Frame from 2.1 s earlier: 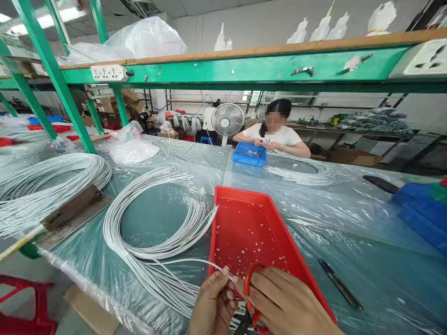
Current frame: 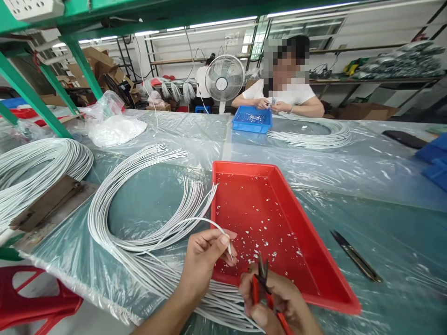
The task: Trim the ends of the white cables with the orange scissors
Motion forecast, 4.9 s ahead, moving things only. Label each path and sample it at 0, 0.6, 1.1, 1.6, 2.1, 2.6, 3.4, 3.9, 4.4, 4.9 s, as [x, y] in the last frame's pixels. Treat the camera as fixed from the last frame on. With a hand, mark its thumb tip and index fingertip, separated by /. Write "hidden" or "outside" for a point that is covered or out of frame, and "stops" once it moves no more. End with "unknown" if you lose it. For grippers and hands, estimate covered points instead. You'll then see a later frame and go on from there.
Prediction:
orange-handled scissors: [265, 294] [254, 303] [253, 302] [253, 301] [253, 299] [252, 300] [257, 299] [268, 286] [262, 285] [253, 284]
white cable: [205, 220] [205, 219] [204, 221] [204, 220] [203, 221] [203, 223] [204, 220] [203, 240] [202, 251] [204, 250]
left hand: [229, 234]/[238, 232] [229, 234]/[238, 231] [232, 236]/[241, 236] [230, 235]/[240, 235] [229, 234]/[236, 236] [231, 237]/[237, 241] [230, 234]/[232, 247] [234, 246]/[237, 252] [238, 253]/[243, 255] [239, 250]/[244, 256]
right hand: [245, 303]/[243, 299] [252, 291]/outside [245, 287]/outside [250, 284]/[251, 334] [243, 308]/[252, 326] [248, 292]/[255, 334] [229, 300]/[249, 307] [243, 268]/[245, 270] [245, 265]/[248, 272] [250, 276]/[246, 279]

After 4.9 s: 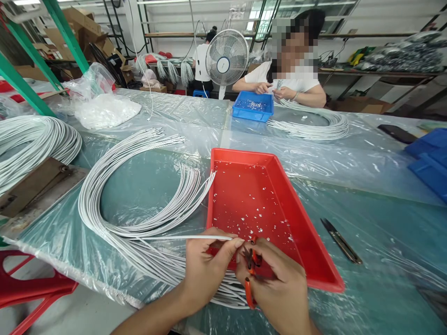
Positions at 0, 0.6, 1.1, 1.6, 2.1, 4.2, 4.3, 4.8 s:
orange-handled scissors: [250, 269] [262, 268] [278, 251] [279, 264] [278, 263] hidden [248, 288] [244, 286]
white cable: [201, 237] [202, 230] [209, 221] [211, 219] [211, 226] [200, 213] stops
left hand: [237, 237]/[242, 243] [240, 238]/[243, 241] [240, 232]/[246, 236] [239, 230]/[248, 230] [244, 238]/[250, 236] [231, 228]/[228, 237] stops
right hand: [246, 262]/[243, 265] [245, 253]/[246, 253] [251, 242]/[251, 247] [249, 255]/[251, 246] [255, 247]/[262, 269] unknown

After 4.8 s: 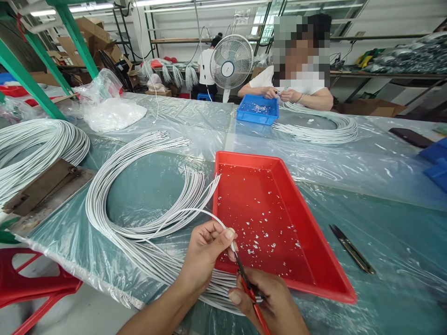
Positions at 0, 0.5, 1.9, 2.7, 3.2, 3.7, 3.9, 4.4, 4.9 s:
orange-handled scissors: [250, 291] [271, 293] [265, 283] [276, 280] [299, 266] [288, 270] [282, 270] [277, 270] [278, 245]
white cable: [206, 212] [206, 223] [206, 238] [211, 222] [226, 281] hidden hidden hidden hidden
white cable: hidden hidden hidden hidden hidden hidden hidden [207, 193] [220, 245]
left hand: [235, 229]/[233, 242] [238, 236]/[235, 246] [245, 244]/[241, 254] [240, 234]/[242, 246] [267, 298]/[275, 301] [224, 278]/[235, 294] [210, 224]/[217, 225] [210, 203]/[211, 201] [222, 258]/[234, 248]
right hand: [225, 290]/[246, 303] [246, 268]/[250, 277] [257, 267]/[254, 267] [254, 260]/[251, 260] [272, 250]/[273, 252] [268, 252]/[273, 262] [266, 250]/[278, 267] [262, 253]/[267, 264] [250, 236]/[255, 235]

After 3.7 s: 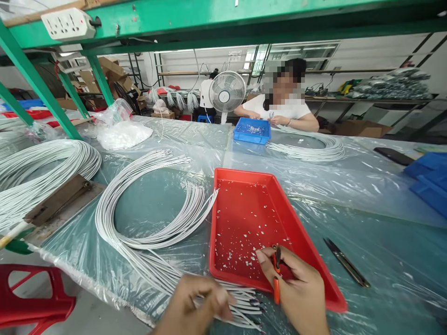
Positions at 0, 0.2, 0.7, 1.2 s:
orange-handled scissors: [277, 272] [272, 273] [268, 274] [267, 249]
white cable: hidden hidden [208, 205] [218, 250]
left hand: [221, 275]/[231, 291] [210, 231]/[217, 233] [210, 214]/[211, 212] [221, 262]/[231, 253]
right hand: [260, 256]/[264, 265] [258, 255]/[269, 270] [255, 258]/[261, 268] [243, 241]/[248, 241]

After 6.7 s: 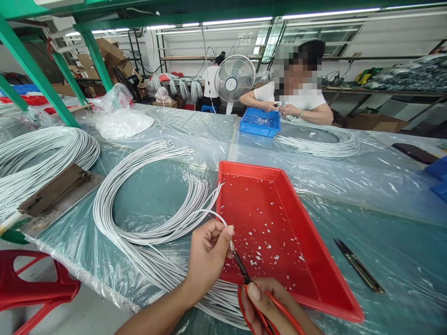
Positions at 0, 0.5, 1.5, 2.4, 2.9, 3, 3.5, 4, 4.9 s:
orange-handled scissors: [252, 290] [254, 289] [254, 290] [253, 288] [253, 288] [256, 291] [271, 273] [276, 268] [289, 273]
white cable: [211, 212] [211, 212] [211, 213] [210, 213] [210, 213] [210, 214] [214, 220] [217, 228] [220, 233]
left hand: [234, 224]/[232, 241] [234, 224]/[233, 241] [232, 225]/[229, 242] [233, 226]/[232, 242] [230, 224]/[232, 241] [232, 226]/[232, 243] [237, 231]/[241, 244] [243, 237]/[247, 243] [245, 238]/[251, 248]
right hand: [246, 279]/[248, 318] [233, 287]/[253, 304] [244, 283]/[253, 318] [243, 284]/[252, 316] [230, 291]/[252, 305] [233, 292]/[257, 305] [245, 259]/[247, 262] [253, 251]/[253, 263] [260, 256]/[259, 254]

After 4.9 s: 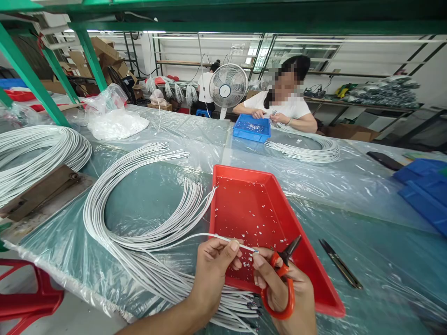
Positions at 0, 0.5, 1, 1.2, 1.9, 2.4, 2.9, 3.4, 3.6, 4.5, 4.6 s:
orange-handled scissors: [280, 274] [280, 271] [281, 274] [280, 272] [283, 263] [289, 278] [263, 288] [268, 288] [275, 289] [253, 275] [254, 271]
white cable: [215, 235] [216, 248] [217, 239] [217, 243] [216, 239] [217, 237] [216, 237] [216, 237] [215, 236] [206, 232] [206, 232]
left hand: [240, 241]/[245, 250] [244, 252]/[250, 251] [240, 241]/[244, 260] [241, 241]/[243, 259] [237, 239]/[244, 247] [240, 243]/[249, 247] [246, 248]/[251, 268] [252, 259]/[253, 274] [248, 256]/[248, 273] [230, 239]/[234, 241] [229, 238]/[231, 244]
right hand: [253, 257]/[253, 255] [258, 255]/[256, 254] [252, 261]/[257, 255] [255, 256]/[259, 254] [261, 252]/[259, 244] [260, 262]/[257, 255] [267, 282]/[258, 286] [265, 291]/[274, 296] [257, 287]/[262, 293] [234, 261]/[235, 269] [238, 256]/[238, 265]

